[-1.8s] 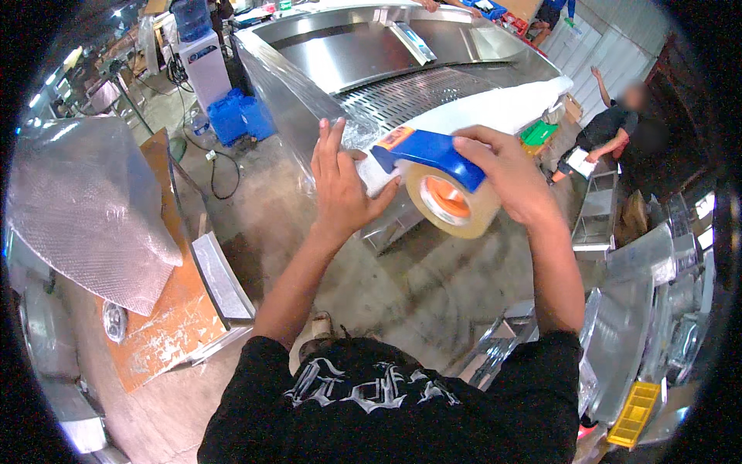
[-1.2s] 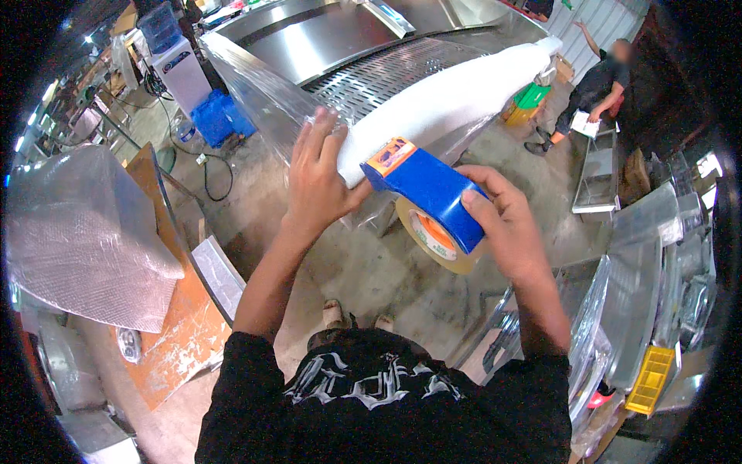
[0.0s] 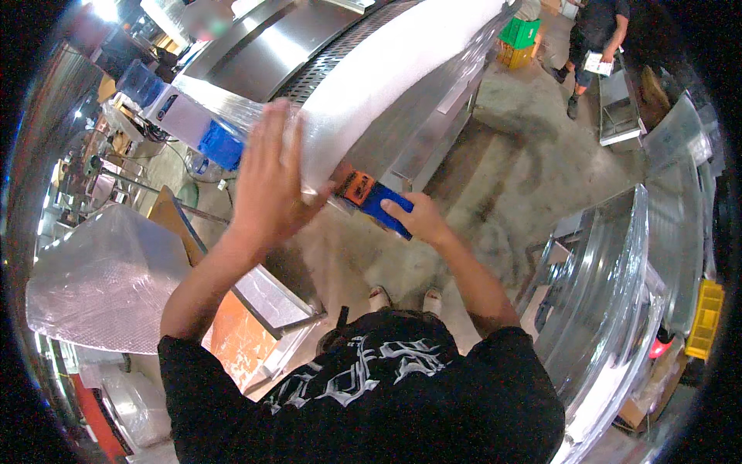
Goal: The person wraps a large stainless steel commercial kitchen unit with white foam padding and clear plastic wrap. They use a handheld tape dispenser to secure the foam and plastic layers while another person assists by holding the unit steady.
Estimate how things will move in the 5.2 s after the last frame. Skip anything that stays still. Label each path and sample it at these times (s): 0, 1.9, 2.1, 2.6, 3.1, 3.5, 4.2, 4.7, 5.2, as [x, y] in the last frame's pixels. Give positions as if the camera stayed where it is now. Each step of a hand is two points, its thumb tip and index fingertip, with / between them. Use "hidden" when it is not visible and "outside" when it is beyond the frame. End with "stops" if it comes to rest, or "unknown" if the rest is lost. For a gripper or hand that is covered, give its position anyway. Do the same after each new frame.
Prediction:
blue and orange tape dispenser: [374, 200] [389, 272] [371, 275] [374, 282] [405, 269] [458, 257] [536, 69] [487, 21] [478, 3]
long white foam strip: [388, 56] [422, 25] [423, 22] [432, 23] [435, 21] [444, 15] [450, 14] [439, 39] [439, 39]
left hand: [326, 177]/[298, 112] [415, 77]/[423, 70] [423, 82]/[432, 72] [448, 73]/[452, 63] [440, 56]/[450, 42] [437, 57]/[436, 18] [458, 26]/[440, 10] outside outside
right hand: [383, 203]/[390, 211] [395, 263]/[396, 281] [377, 268]/[378, 282] [374, 278]/[372, 289] [407, 265]/[401, 279] [461, 252]/[456, 261] [545, 71]/[541, 80] [495, 28]/[501, 26] outside/[495, 9]

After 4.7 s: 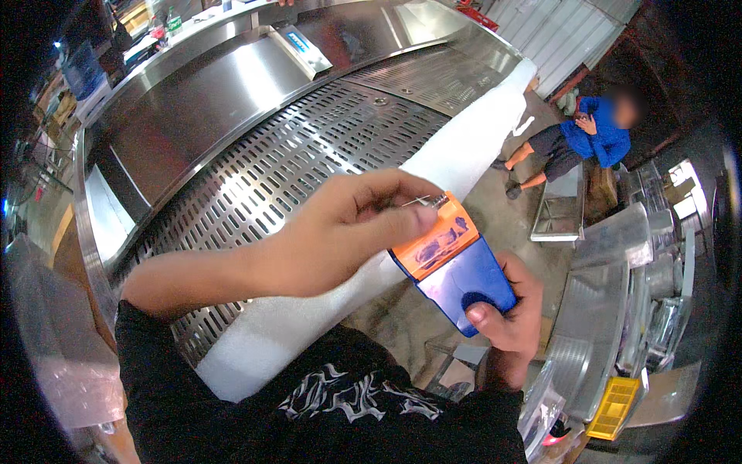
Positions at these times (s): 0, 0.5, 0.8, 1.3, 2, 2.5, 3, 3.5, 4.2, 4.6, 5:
blue and orange tape dispenser: [454, 267] [460, 242] [468, 230] [456, 267] [429, 264] [419, 259] [396, 258] [371, 246] [408, 278] [418, 312] [498, 260]
long white foam strip: [435, 174] [435, 174] [435, 174] [435, 174] [429, 180] [448, 185] [400, 202] [386, 189] [367, 163] [438, 159] [463, 188]
left hand: [436, 208]/[442, 212] [420, 153]/[420, 186] [415, 147]/[415, 165] [357, 193]/[353, 209] [351, 188]/[352, 203] [411, 159]/[385, 176] [415, 147]/[387, 175] [410, 142]/[379, 161] [390, 126]/[357, 140] [435, 170]/[436, 106] [526, 173]/[522, 134]
right hand: [456, 311]/[472, 267] [467, 281]/[480, 244] [472, 265]/[489, 236] [471, 282]/[469, 268] [444, 281]/[444, 273] [437, 277]/[428, 265] [406, 266]/[395, 266] [380, 251]/[376, 258] [387, 278]/[408, 263] [425, 313]/[413, 311] [500, 276]/[497, 260]

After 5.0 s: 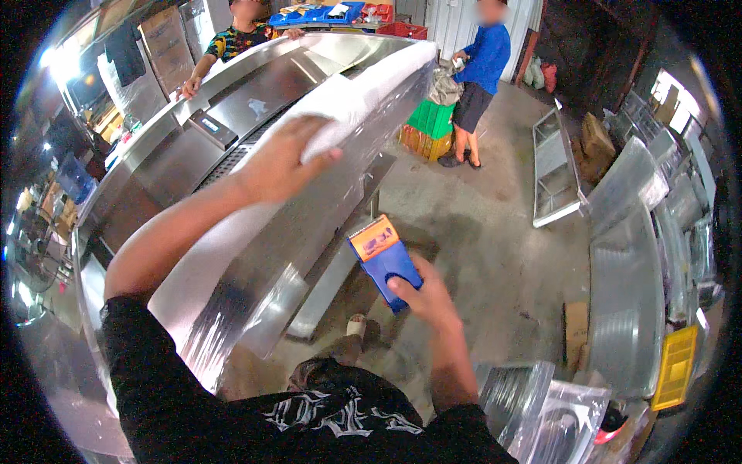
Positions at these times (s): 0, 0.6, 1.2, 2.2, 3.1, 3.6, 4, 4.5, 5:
blue and orange tape dispenser: [386, 262] [369, 157] [361, 137] [349, 149] [351, 187] [354, 189] [406, 179] [394, 306] [395, 351]
long white foam strip: [249, 203] [282, 153] [307, 180] [303, 162] [295, 163] [286, 150] [289, 148] [324, 190] [324, 190]
left hand: [335, 153]/[329, 116] [333, 107]/[338, 116] [311, 132]/[311, 140] [320, 108]/[316, 129] [324, 105]/[315, 129] [329, 184]/[342, 161] [313, 179]/[329, 159] [380, 214]/[378, 182] [173, 355]/[129, 320]
right hand: [386, 280]/[394, 262] [371, 174]/[379, 153] [366, 130]/[367, 146] [354, 146]/[354, 158] [354, 183]/[361, 200] [353, 184]/[359, 202] [366, 197]/[379, 185] [386, 302]/[395, 306] [389, 342]/[391, 352]

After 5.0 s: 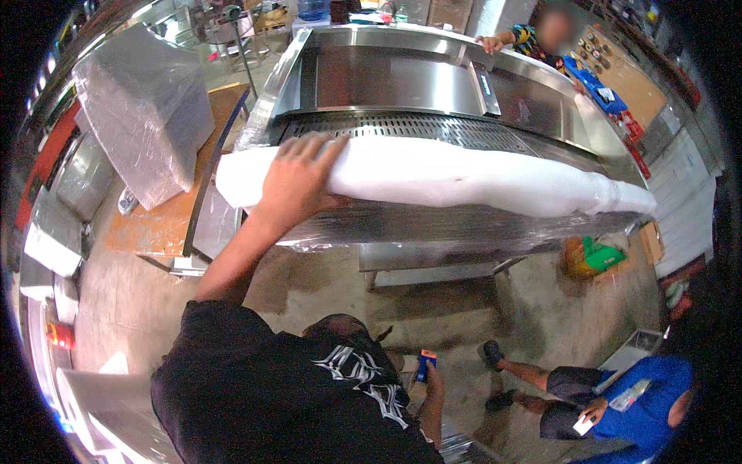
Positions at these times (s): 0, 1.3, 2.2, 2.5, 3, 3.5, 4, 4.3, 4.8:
blue and orange tape dispenser: [425, 367] [268, 397] [303, 308] hidden hidden hidden hidden [351, 146] [374, 130]
left hand: [341, 203]/[340, 140] [270, 293]/[274, 291] [263, 186]/[270, 186] [276, 180]/[280, 181] [297, 154]/[300, 158] [345, 79]/[348, 82] [398, 72]/[404, 76] [430, 71]/[437, 76] [447, 64]/[457, 69]
right hand: [432, 357]/[422, 363] [269, 389]/[267, 391] [303, 297]/[304, 303] [298, 269]/[297, 278] [321, 213]/[320, 223] [297, 170]/[292, 177] [326, 147]/[319, 152] [350, 140]/[342, 144] [372, 125]/[364, 128]

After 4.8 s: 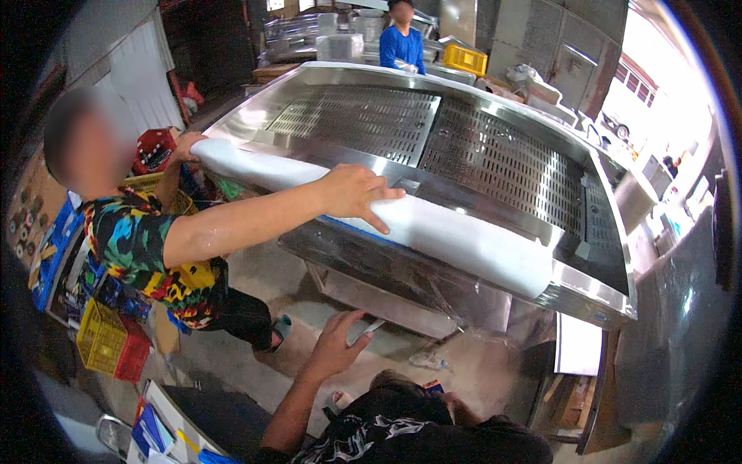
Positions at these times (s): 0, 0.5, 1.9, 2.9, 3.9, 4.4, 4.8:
blue and orange tape dispenser: [435, 389] hidden [402, 418] [433, 427] [431, 407] [424, 415] [423, 411]
shorter white foam strip: [377, 209] [380, 210] [395, 219] [404, 197] [371, 222] [379, 218] [375, 215]
left hand: [368, 336]/[362, 310] [472, 297]/[491, 243] [475, 271]/[493, 224] [476, 255]/[503, 187] [473, 277]/[482, 226] stops
right hand: [439, 392]/[445, 397] [440, 393]/[444, 402] [394, 411]/[391, 421] [433, 416]/[427, 428] [431, 400]/[431, 414] [422, 409]/[418, 422] [420, 406]/[417, 416]

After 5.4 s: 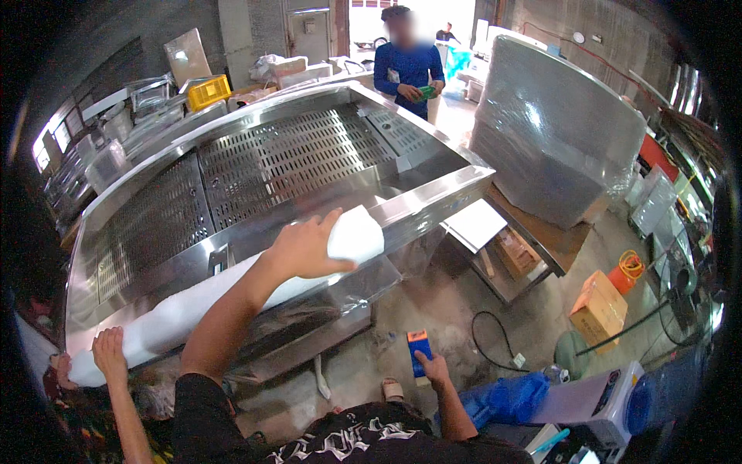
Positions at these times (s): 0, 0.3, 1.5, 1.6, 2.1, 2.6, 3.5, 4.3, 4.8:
blue and orange tape dispenser: [420, 354] [420, 334] [359, 253] [357, 250] [385, 276] [369, 279] [369, 278] [369, 299] [379, 311]
shorter white foam strip: [220, 296] [214, 298] [210, 299] [210, 299] [210, 299] [271, 277] [292, 268] [216, 290] [217, 283]
left hand: [352, 265]/[335, 209] [348, 206]/[335, 195] [343, 201]/[350, 206] [347, 199]/[351, 204] [328, 160]/[328, 167] [335, 226]/[334, 231] [360, 204]/[342, 223] [377, 207]/[360, 217] [376, 203]/[360, 215]
right hand: [417, 353]/[421, 361] [416, 341]/[416, 340] [351, 272]/[372, 254] [351, 269]/[372, 253] [381, 284]/[390, 282] [366, 286]/[371, 286] [364, 282]/[367, 286] [368, 297]/[371, 307] [372, 309]/[386, 322]

